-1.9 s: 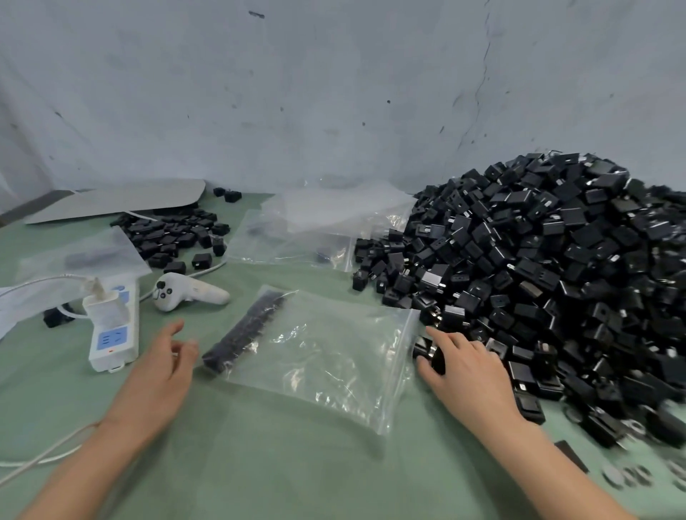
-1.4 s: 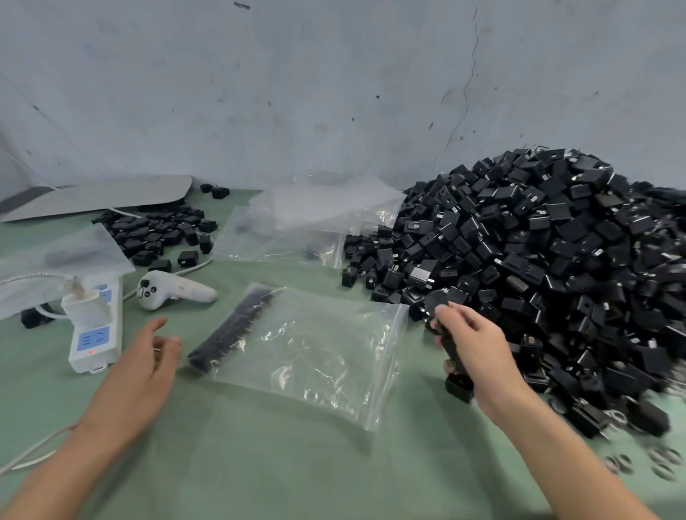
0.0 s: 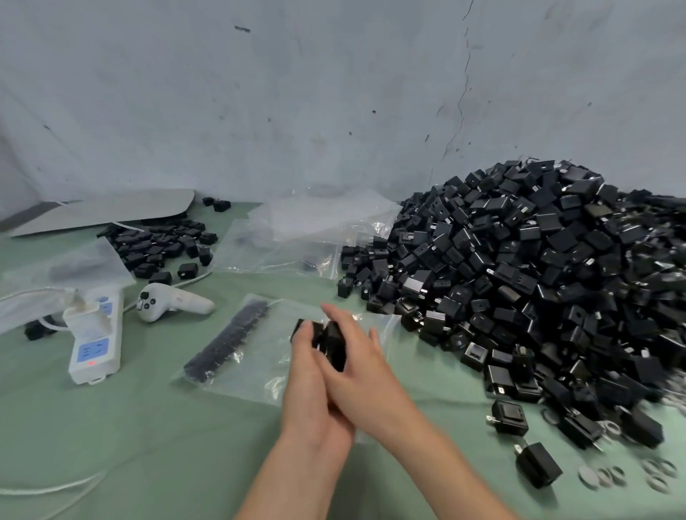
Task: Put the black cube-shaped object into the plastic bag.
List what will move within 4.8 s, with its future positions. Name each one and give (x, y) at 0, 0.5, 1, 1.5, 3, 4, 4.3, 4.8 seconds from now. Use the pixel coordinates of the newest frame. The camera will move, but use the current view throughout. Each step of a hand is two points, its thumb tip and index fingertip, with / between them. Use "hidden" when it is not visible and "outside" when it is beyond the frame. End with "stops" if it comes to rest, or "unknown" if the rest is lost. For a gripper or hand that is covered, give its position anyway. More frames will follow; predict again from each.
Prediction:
clear zip plastic bag: (281, 354) (281, 354) (218, 372) (219, 347) (253, 386) (228, 363) (256, 375) (260, 371)
handful of black cube chargers: (323, 342) (263, 345) (290, 429) (277, 349) (244, 404) (233, 389) (253, 414) (249, 416)
left hand: (315, 316)/(349, 318) (244, 313)/(260, 317) (260, 371)/(299, 376) (271, 330)/(283, 334) (190, 384)/(208, 373) (247, 385)/(256, 350) (249, 354)/(272, 345) (244, 351)/(251, 337)
right hand: (308, 348)/(317, 302) (398, 345)/(362, 302) (310, 362)/(306, 365) (286, 317)/(283, 309) (326, 339)/(328, 318) (200, 409)/(216, 407) (345, 319)/(334, 309) (340, 324)/(334, 307)

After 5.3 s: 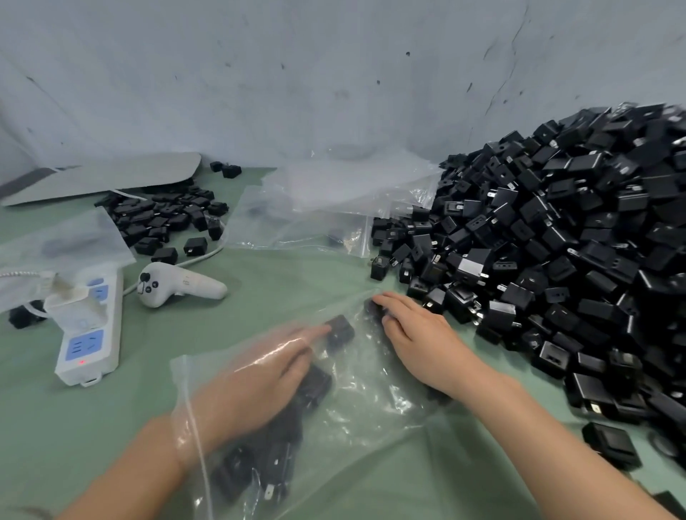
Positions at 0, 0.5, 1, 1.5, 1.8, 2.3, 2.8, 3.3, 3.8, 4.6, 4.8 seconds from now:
handful of black cube chargers: (284, 423) (278, 437) (286, 428) (291, 424) (291, 433) (284, 435) (288, 435) (294, 436) (311, 410) (329, 398) (335, 395)
left hand: (313, 341)/(336, 324) (358, 342)/(373, 307) (316, 385)/(335, 355) (344, 370)/(357, 355) (371, 347)/(371, 328) (367, 353)/(388, 332) unknown
right hand: (386, 312)/(372, 292) (386, 314)/(366, 293) (382, 319)/(359, 301) (382, 321)/(358, 299) (380, 321)/(356, 303) (381, 320)/(357, 303) (379, 319)/(359, 302) (380, 321)/(358, 304) (383, 315)/(361, 302) (403, 305)/(376, 288) (406, 303)/(380, 286)

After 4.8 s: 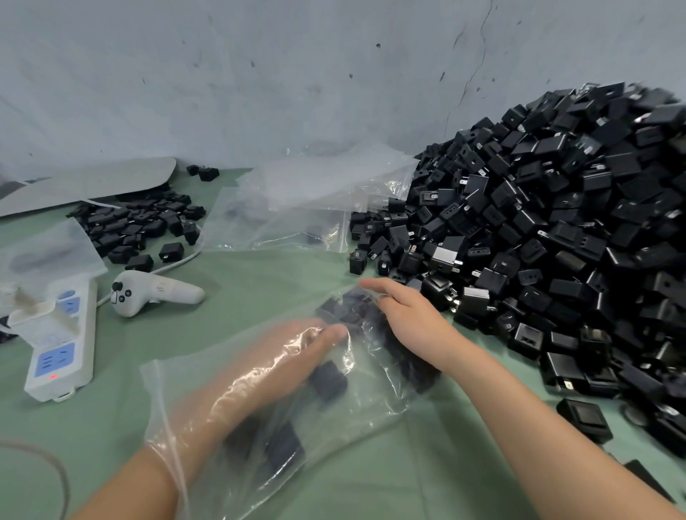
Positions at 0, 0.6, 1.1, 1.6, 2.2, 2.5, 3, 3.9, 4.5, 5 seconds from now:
clear zip plastic bag: (287, 393) (284, 395) (282, 393) (284, 391) (290, 391) (288, 390) (284, 392) (282, 395) (275, 401) (305, 379)
handful of black cube chargers: (311, 391) (339, 351) (357, 343) (355, 334) (355, 334) (355, 334) (355, 334) (369, 345) (362, 356) (362, 356)
left hand: (348, 323)/(342, 354) (348, 369)/(348, 346) (362, 357)/(358, 310) (325, 352)/(331, 314) (302, 457)/(314, 402) (298, 370)/(282, 365) (285, 410)/(305, 373) (377, 380)/(365, 362) (258, 442)/(264, 409) unknown
right hand: (383, 295)/(356, 279) (391, 306)/(358, 283) (389, 308)/(359, 283) (385, 297)/(363, 277) (404, 304)/(380, 281) (406, 303)/(382, 280) (400, 306)/(374, 286) (411, 329)/(372, 295) (369, 306)/(348, 272) outside/(129, 448)

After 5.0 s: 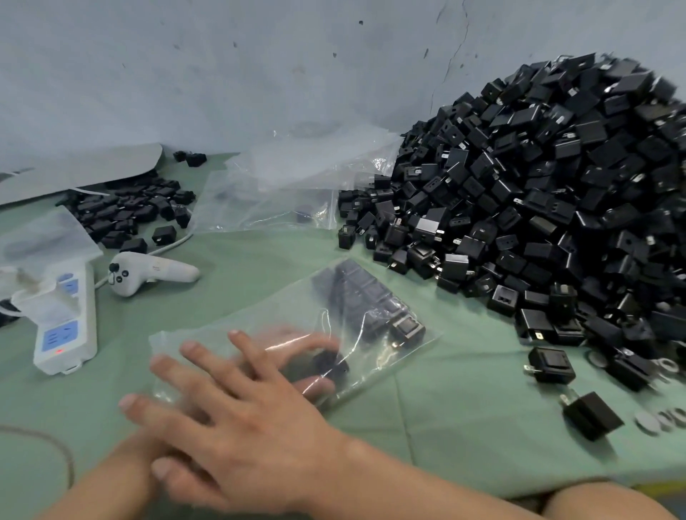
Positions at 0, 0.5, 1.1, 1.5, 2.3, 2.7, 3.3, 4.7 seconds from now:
clear zip plastic bag: (300, 343) (276, 375) (286, 363) (278, 362) (284, 339) stops
handful of black cube chargers: (348, 316) (348, 348) (359, 319) (352, 313) stops
handful of black cube chargers: hidden hidden hidden hidden (420, 257) (411, 258) (434, 246) (211, 258)
right hand: (169, 462)/(142, 400) (320, 288)/(305, 271) (362, 268)/(347, 260) (333, 306)/(320, 285) (397, 277)/(408, 254) (385, 271)/(396, 250) (412, 225)/(405, 223) (424, 300)/(429, 282)

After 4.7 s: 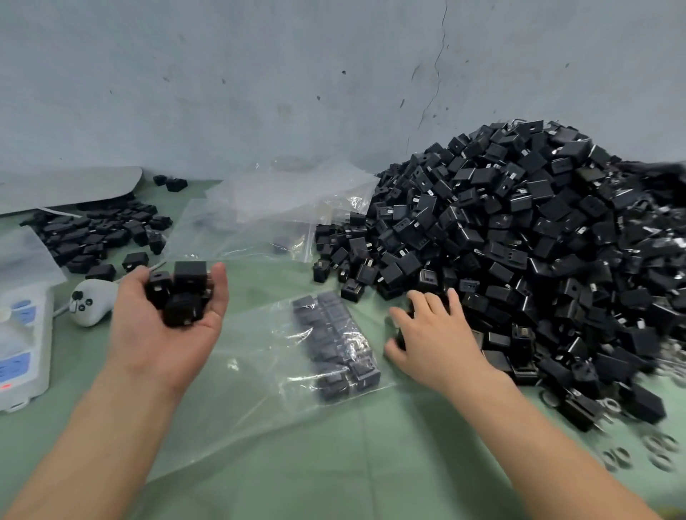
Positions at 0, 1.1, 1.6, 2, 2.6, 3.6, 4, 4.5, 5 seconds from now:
clear zip plastic bag: (263, 375) (263, 375) (239, 370) (225, 378) (256, 375) (255, 377) stops
handful of black cube chargers: (180, 294) outside (66, 405) (131, 401) (183, 391) (206, 387) stops
left hand: (160, 260)/(179, 265) outside/(17, 309) (59, 362)/(71, 373) (127, 343)/(172, 355) (183, 360)/(209, 361) (237, 336)/(244, 321) (235, 342)/(249, 335) (240, 345)/(240, 343) (226, 348)/(250, 332)
right hand: (392, 338)/(398, 319) (34, 316)/(63, 287) (116, 362)/(138, 365) (153, 308)/(148, 311) (297, 317)/(292, 296) stops

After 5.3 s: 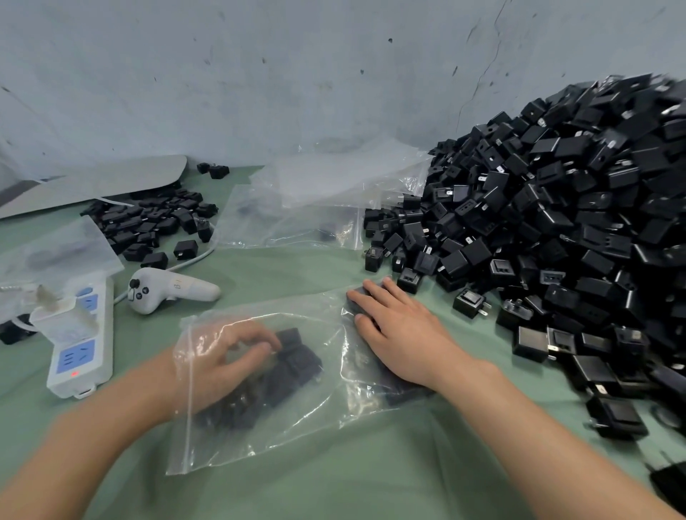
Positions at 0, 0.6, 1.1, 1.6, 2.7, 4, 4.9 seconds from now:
left hand: (276, 343)/(284, 352) (319, 325)/(345, 301) (305, 345)/(313, 321) (321, 351)/(333, 334) (335, 345)/(330, 322) (311, 348)/(314, 339) (309, 355)/(307, 346)

